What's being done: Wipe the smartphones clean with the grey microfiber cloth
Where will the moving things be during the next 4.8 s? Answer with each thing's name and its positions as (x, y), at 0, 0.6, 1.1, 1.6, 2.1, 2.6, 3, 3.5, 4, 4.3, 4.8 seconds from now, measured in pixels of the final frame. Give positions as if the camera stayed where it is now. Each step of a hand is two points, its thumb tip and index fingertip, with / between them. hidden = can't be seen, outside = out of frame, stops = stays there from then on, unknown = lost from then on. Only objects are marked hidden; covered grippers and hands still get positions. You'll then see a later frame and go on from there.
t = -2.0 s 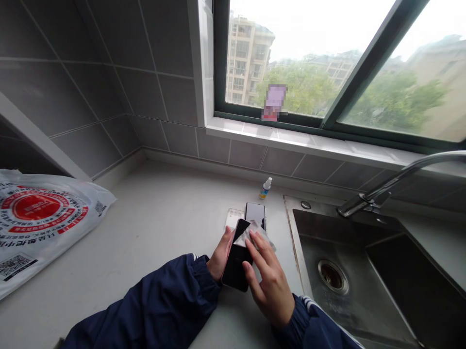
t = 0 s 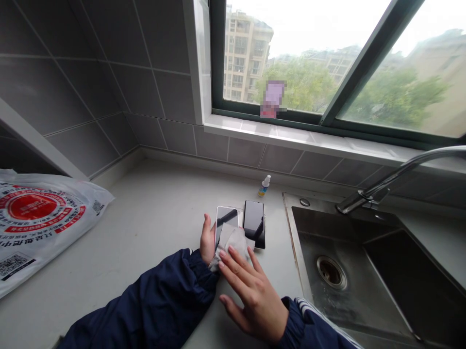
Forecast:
pink smartphone: (227, 238) (236, 256) (234, 252) (235, 253) (239, 268) (236, 245) (233, 246) (238, 265) (240, 271) stops
grey microfiber cloth: (233, 248) (241, 241) (251, 234) (250, 234) (249, 238) (235, 255) (232, 258) (248, 239) (249, 238) (250, 239) (252, 236)
left hand: (211, 214)/(240, 218) (226, 224)/(260, 235) (222, 218)/(256, 230) (222, 219)/(257, 230) (232, 228)/(262, 233) (219, 217)/(252, 238) (216, 217)/(251, 237) (230, 229)/(259, 233) (240, 236)/(263, 243) (234, 229)/(265, 242) (247, 247)/(264, 245)
right hand: (228, 296)/(218, 265) (228, 287)/(229, 250) (256, 258)/(252, 235) (252, 259)/(252, 233) (237, 271)/(241, 237) (228, 312)/(217, 284) (233, 314)/(219, 281) (239, 274)/(238, 242) (251, 260)/(252, 233) (238, 276)/(232, 250) (250, 261)/(249, 235)

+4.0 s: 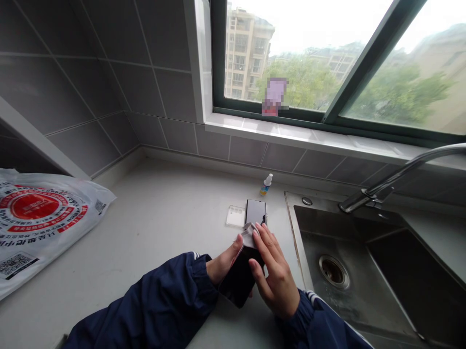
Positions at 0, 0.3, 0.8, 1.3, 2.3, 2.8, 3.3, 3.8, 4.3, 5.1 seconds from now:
pink smartphone: (242, 270) (241, 268) (244, 268) (242, 258) (228, 232) (233, 237) (239, 241) (233, 236) (233, 239) (238, 241)
grey microfiber cloth: (251, 238) (252, 239) (255, 235) (256, 232) (235, 245) (240, 252) (237, 258) (240, 253) (240, 255) (232, 260)
left hand: (242, 235)/(266, 242) (237, 228)/(268, 241) (250, 247)/(267, 245) (238, 228)/(266, 263) (219, 215)/(244, 222) (222, 217)/(251, 226) (229, 225)/(256, 235) (223, 221)/(248, 224) (223, 223)/(251, 229) (225, 226)/(255, 236)
right hand: (254, 260)/(255, 233) (241, 276)/(234, 250) (253, 261)/(252, 235) (267, 253)/(265, 229) (242, 286)/(235, 259) (246, 272)/(235, 264) (237, 277)/(233, 268) (242, 269)/(238, 258) (240, 273)/(237, 258) (233, 279)/(230, 262)

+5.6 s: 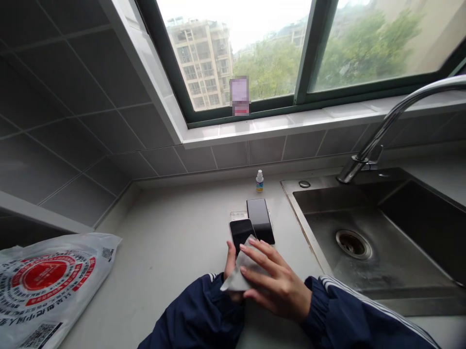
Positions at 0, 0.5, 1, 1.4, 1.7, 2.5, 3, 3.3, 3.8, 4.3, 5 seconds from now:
pink smartphone: (245, 248) (237, 242) (240, 244) (237, 242) (235, 243) (239, 243) (238, 241) (245, 246) (245, 245) (237, 242) (239, 231)
grey microfiber cloth: (244, 266) (248, 259) (248, 267) (246, 263) (247, 259) (245, 265) (247, 261) (240, 271) (238, 271) (242, 263) (257, 244)
left hand: (231, 238)/(261, 239) (224, 233)/(245, 228) (226, 234)/(252, 238) (222, 232)/(248, 234) (221, 231)/(246, 232) (225, 233)/(250, 236) (223, 231)/(247, 233) (233, 233)/(258, 239) (230, 234)/(253, 239) (222, 231)/(247, 235) (232, 232)/(229, 218)
right hand: (248, 290)/(242, 269) (253, 280)/(246, 263) (251, 283)/(247, 274) (253, 274)/(248, 267) (255, 268)/(249, 264) (252, 276)/(246, 268) (253, 271)/(247, 264) (245, 284)/(239, 273) (245, 282)/(239, 272) (250, 272)/(244, 263) (263, 253)/(256, 244)

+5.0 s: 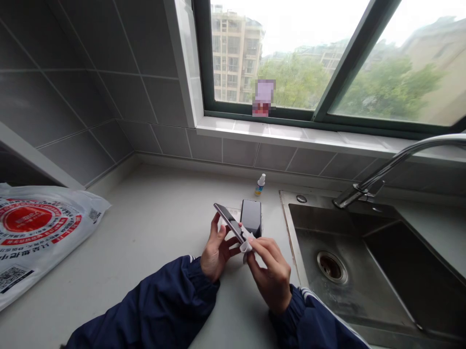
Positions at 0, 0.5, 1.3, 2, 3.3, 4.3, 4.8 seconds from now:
pink smartphone: (232, 226) (239, 222) (227, 227) (230, 231) (231, 236) (235, 239) (241, 246)
grey microfiber cloth: (247, 242) (242, 261) (241, 269) (233, 240) (226, 258) (238, 244) (235, 251)
left hand: (225, 225)/(224, 212) (219, 224)/(226, 210) (214, 219)/(240, 224) (220, 222)/(240, 223) (218, 223)/(244, 229) (220, 224)/(238, 218) (226, 228)/(250, 227)
right hand: (251, 252)/(247, 242) (255, 240)/(249, 237) (245, 249)/(243, 255) (244, 269)/(236, 251) (224, 286)/(225, 249) (232, 271)/(234, 239) (232, 272)/(235, 239)

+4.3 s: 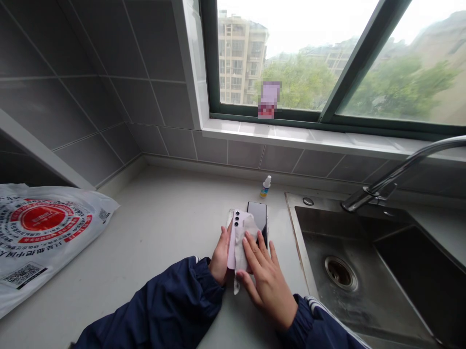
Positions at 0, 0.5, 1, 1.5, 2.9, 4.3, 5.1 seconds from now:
pink smartphone: (241, 241) (248, 249) (250, 258) (250, 258) (246, 257) stops
grey microfiber cloth: (245, 247) (241, 254) (251, 243) (254, 241) (253, 247) stops
left hand: (226, 226)/(244, 220) (232, 230)/(256, 230) (240, 238)/(260, 231) (238, 235)/(258, 230) (235, 230)/(255, 227) (233, 229)/(255, 226) (233, 231)/(251, 224)
right hand: (239, 274)/(241, 242) (238, 275)/(242, 242) (246, 262)/(251, 233) (249, 259)/(254, 231) (250, 259)/(249, 234) (250, 260)/(251, 233) (249, 267)/(248, 237)

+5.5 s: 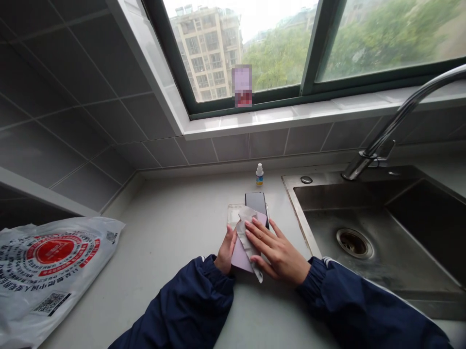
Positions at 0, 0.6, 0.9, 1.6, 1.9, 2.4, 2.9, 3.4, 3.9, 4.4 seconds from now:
grey microfiber cloth: (248, 240) (246, 243) (253, 235) (246, 250) (249, 244) (246, 250) (243, 254) (242, 260) (243, 253) (247, 244)
left hand: (230, 224)/(250, 217) (231, 225)/(253, 222) (233, 226)/(253, 218) (233, 227)/(256, 224) (233, 227)/(254, 224) (234, 227)/(256, 226) (234, 228)/(256, 229) (234, 229)/(255, 230) (234, 229)/(254, 227) (234, 228)/(255, 225)
right hand: (254, 256)/(244, 231) (250, 264)/(242, 235) (254, 251)/(248, 226) (251, 265)/(241, 237) (252, 262)/(244, 234) (251, 266)/(241, 237) (249, 274)/(238, 243) (246, 276)/(236, 244) (249, 268)/(239, 241) (251, 261)/(242, 235)

